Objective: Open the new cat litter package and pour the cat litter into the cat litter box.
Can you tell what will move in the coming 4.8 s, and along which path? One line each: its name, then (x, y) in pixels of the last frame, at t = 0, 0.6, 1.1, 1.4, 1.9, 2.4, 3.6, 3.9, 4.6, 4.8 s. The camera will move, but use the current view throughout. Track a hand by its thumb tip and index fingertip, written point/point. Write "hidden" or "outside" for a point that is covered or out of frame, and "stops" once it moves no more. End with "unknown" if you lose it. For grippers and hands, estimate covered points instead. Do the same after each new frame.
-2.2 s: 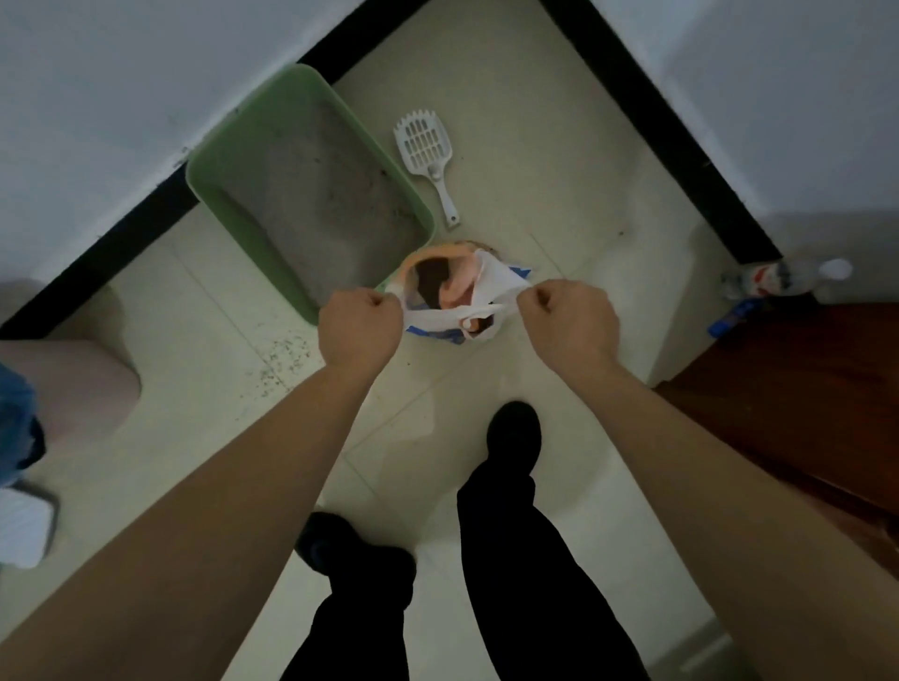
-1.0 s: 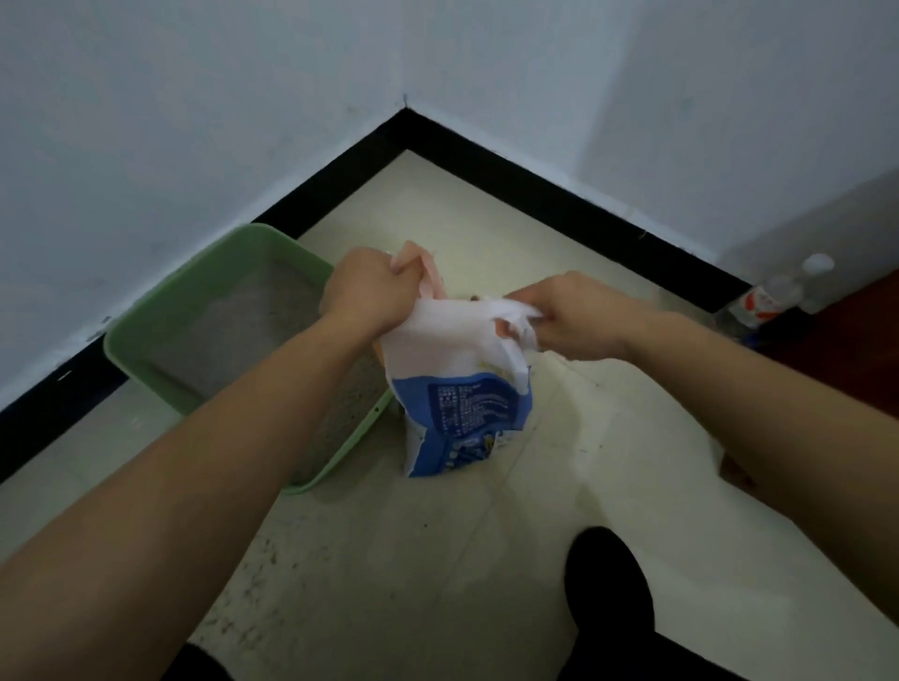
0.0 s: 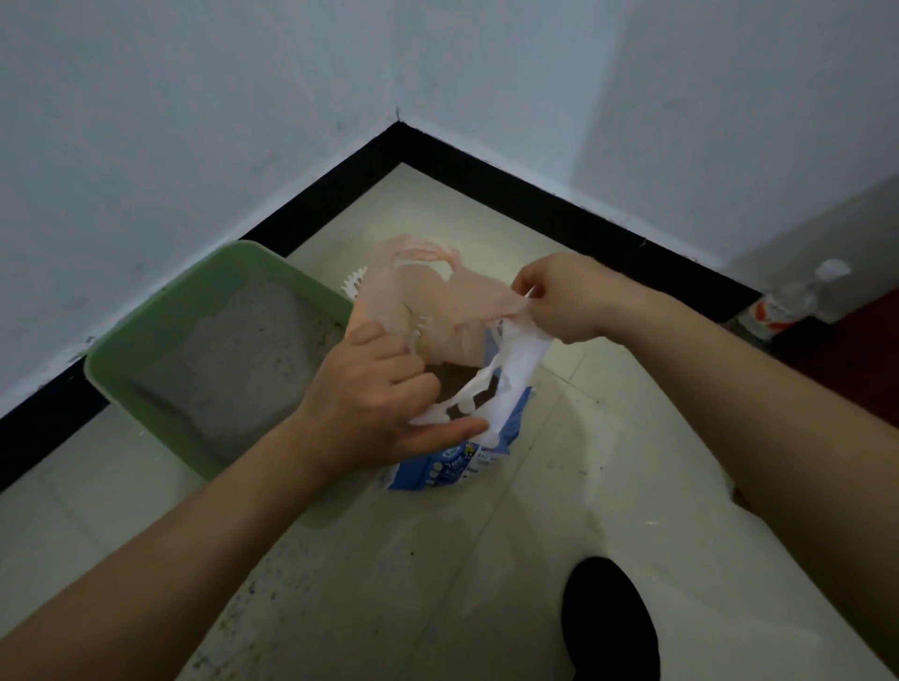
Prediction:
blue and white cat litter bag: (452, 368) (478, 338) (504, 341) (514, 344) (532, 342) (542, 274) (416, 231) (412, 235) (387, 265) (389, 271)
left hand: (474, 408)/(406, 403) (444, 276)/(382, 322) (607, 326)/(536, 267) (536, 296)/(530, 266) (606, 265)/(571, 302) (695, 78)/(622, 138) (177, 119)/(183, 154) (163, 142)/(181, 179) (166, 169)/(198, 193) (196, 143)/(225, 169)
right hand: (522, 308)/(508, 297) (569, 230)/(576, 254) (616, 208)/(581, 271) (626, 313)/(590, 342) (557, 412)/(523, 449) (635, 329)/(569, 323) (519, 167)/(522, 189) (515, 140)/(531, 177) (481, 187)/(493, 221) (480, 209)/(488, 240)

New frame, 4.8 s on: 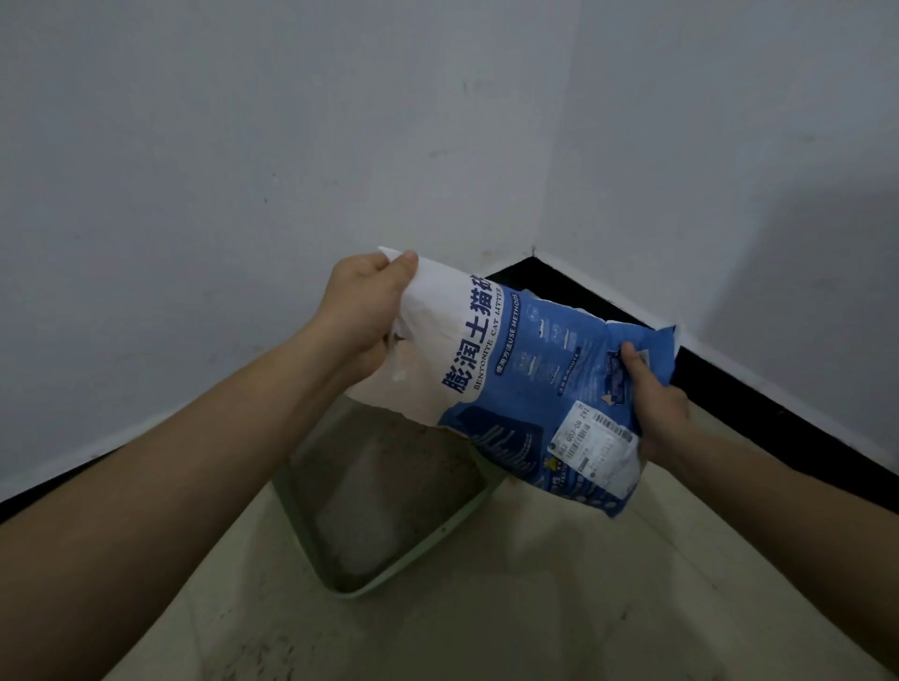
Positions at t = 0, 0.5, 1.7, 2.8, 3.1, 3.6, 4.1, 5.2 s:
blue and white cat litter bag: (523, 379) (547, 419) (545, 429) (558, 344) (540, 378) (512, 364) (528, 360) (509, 319)
left hand: (416, 255)/(429, 275) (587, 274)/(582, 281) (566, 321)/(546, 329) (374, 310)/(395, 331) (362, 290)/(413, 341) (346, 318)/(357, 325) (347, 320)/(357, 320) (332, 242)/(339, 244)
right hand: (615, 342)/(614, 372) (609, 414)/(615, 400) (601, 395)/(606, 420) (716, 269)/(716, 311) (680, 277)/(689, 314) (657, 232)/(668, 280) (674, 209)/(686, 258) (671, 183)/(683, 235)

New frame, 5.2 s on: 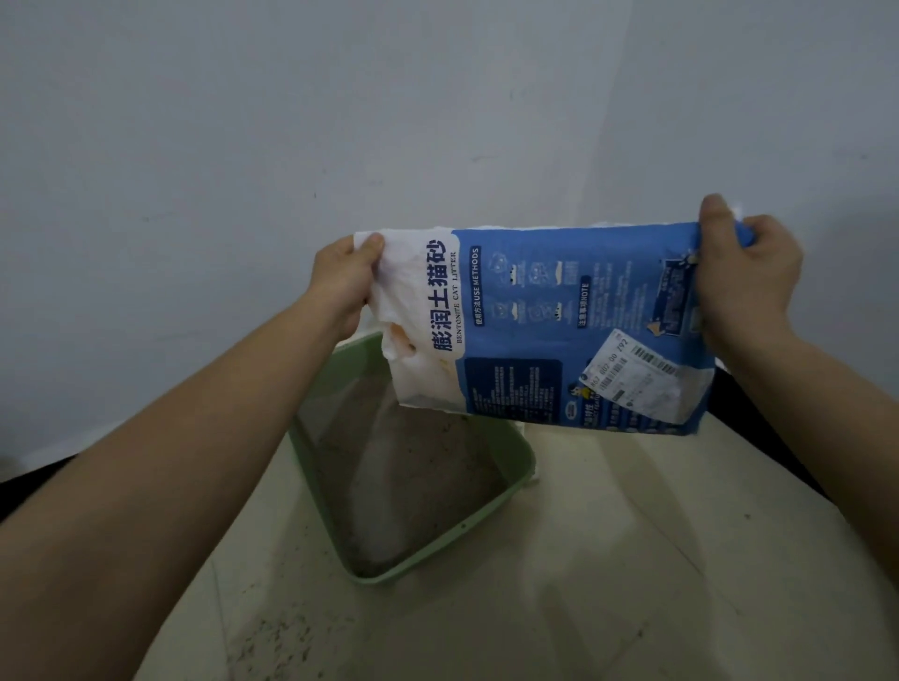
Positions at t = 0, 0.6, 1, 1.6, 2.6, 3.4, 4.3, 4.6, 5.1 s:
blue and white cat litter bag: (545, 320) (541, 314) (526, 326) (513, 318) (525, 309) (556, 318) (560, 309) (538, 305) (506, 318)
left hand: (377, 236)/(383, 239) (369, 250)/(375, 252) (357, 262)/(365, 264) (340, 255)/(348, 258) (344, 256)/(355, 263) (379, 248)/(390, 252) (387, 231)/(402, 240) (365, 226)/(381, 239) (318, 251)/(332, 273)
right hand: (719, 192)/(729, 245) (715, 169)/(733, 217) (685, 184)/(706, 230) (673, 175)/(695, 221) (693, 131)/(727, 183) (745, 158)/(772, 209) (745, 154)/(771, 207) (722, 155)/(747, 207) (674, 164)/(699, 211)

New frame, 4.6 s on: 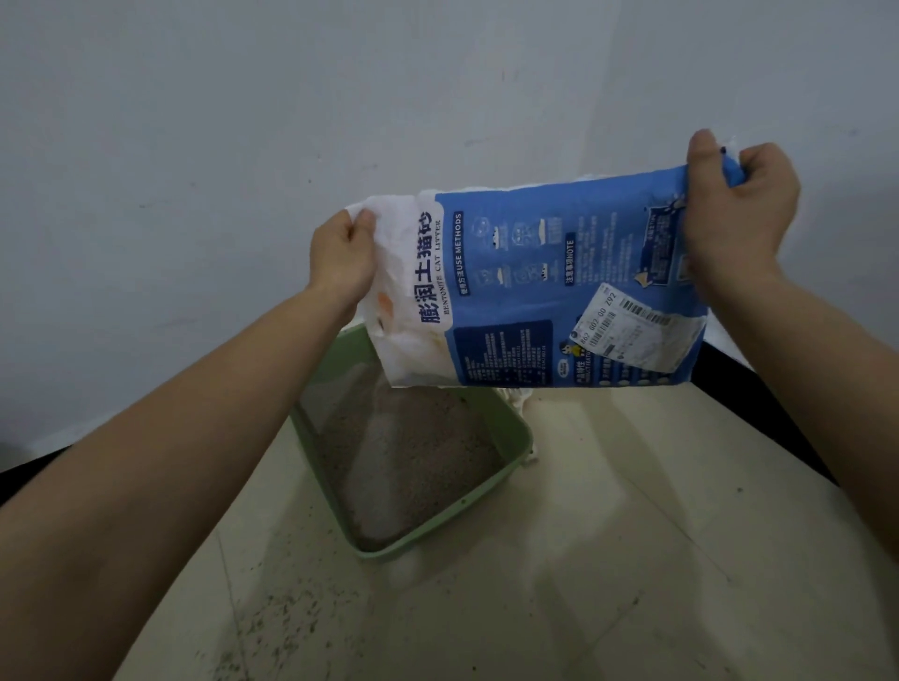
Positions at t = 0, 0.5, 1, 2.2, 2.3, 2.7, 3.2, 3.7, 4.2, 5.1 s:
blue and white cat litter bag: (531, 284) (500, 296) (507, 296) (539, 289) (541, 294) (541, 300) (538, 295) (561, 326) (564, 338) (564, 344)
left hand: (360, 210)/(375, 222) (314, 235)/(327, 257) (319, 234)/(330, 262) (366, 218)/(372, 242) (374, 224)/(380, 251) (374, 224)/(386, 247) (374, 220)/(385, 242) (492, 187)/(486, 221) (535, 213)/(534, 232) (461, 367)/(465, 355)
right hand: (708, 129)/(733, 180) (662, 140)/(686, 186) (672, 130)/(698, 180) (709, 148)/(728, 195) (703, 147)/(724, 191) (704, 167)/(725, 211) (705, 159)/(723, 205) (731, 297)/(714, 337) (618, 288)/(612, 279) (626, 284)/(628, 316)

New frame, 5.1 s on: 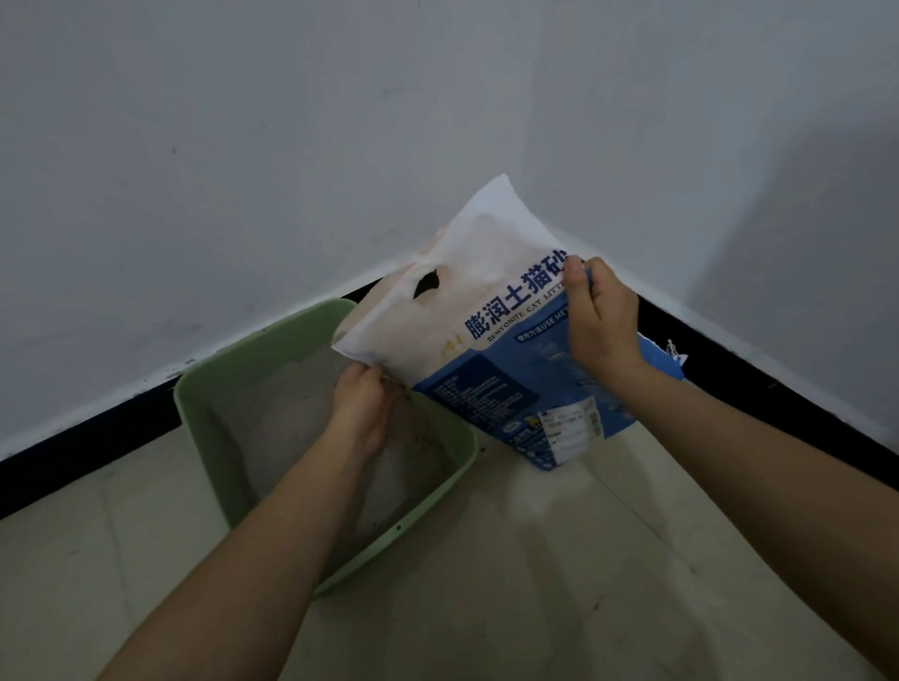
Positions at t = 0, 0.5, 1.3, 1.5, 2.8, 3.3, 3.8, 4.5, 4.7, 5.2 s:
blue and white cat litter bag: (506, 337) (559, 331) (547, 239) outside hidden hidden hidden hidden hidden hidden
left hand: (392, 369)/(398, 354) (459, 295)/(482, 291) (397, 307)/(408, 316) (260, 148)/(276, 152) unknown
right hand: (571, 264)/(576, 302) (677, 270)/(664, 297) (711, 218)/(693, 254) outside unknown

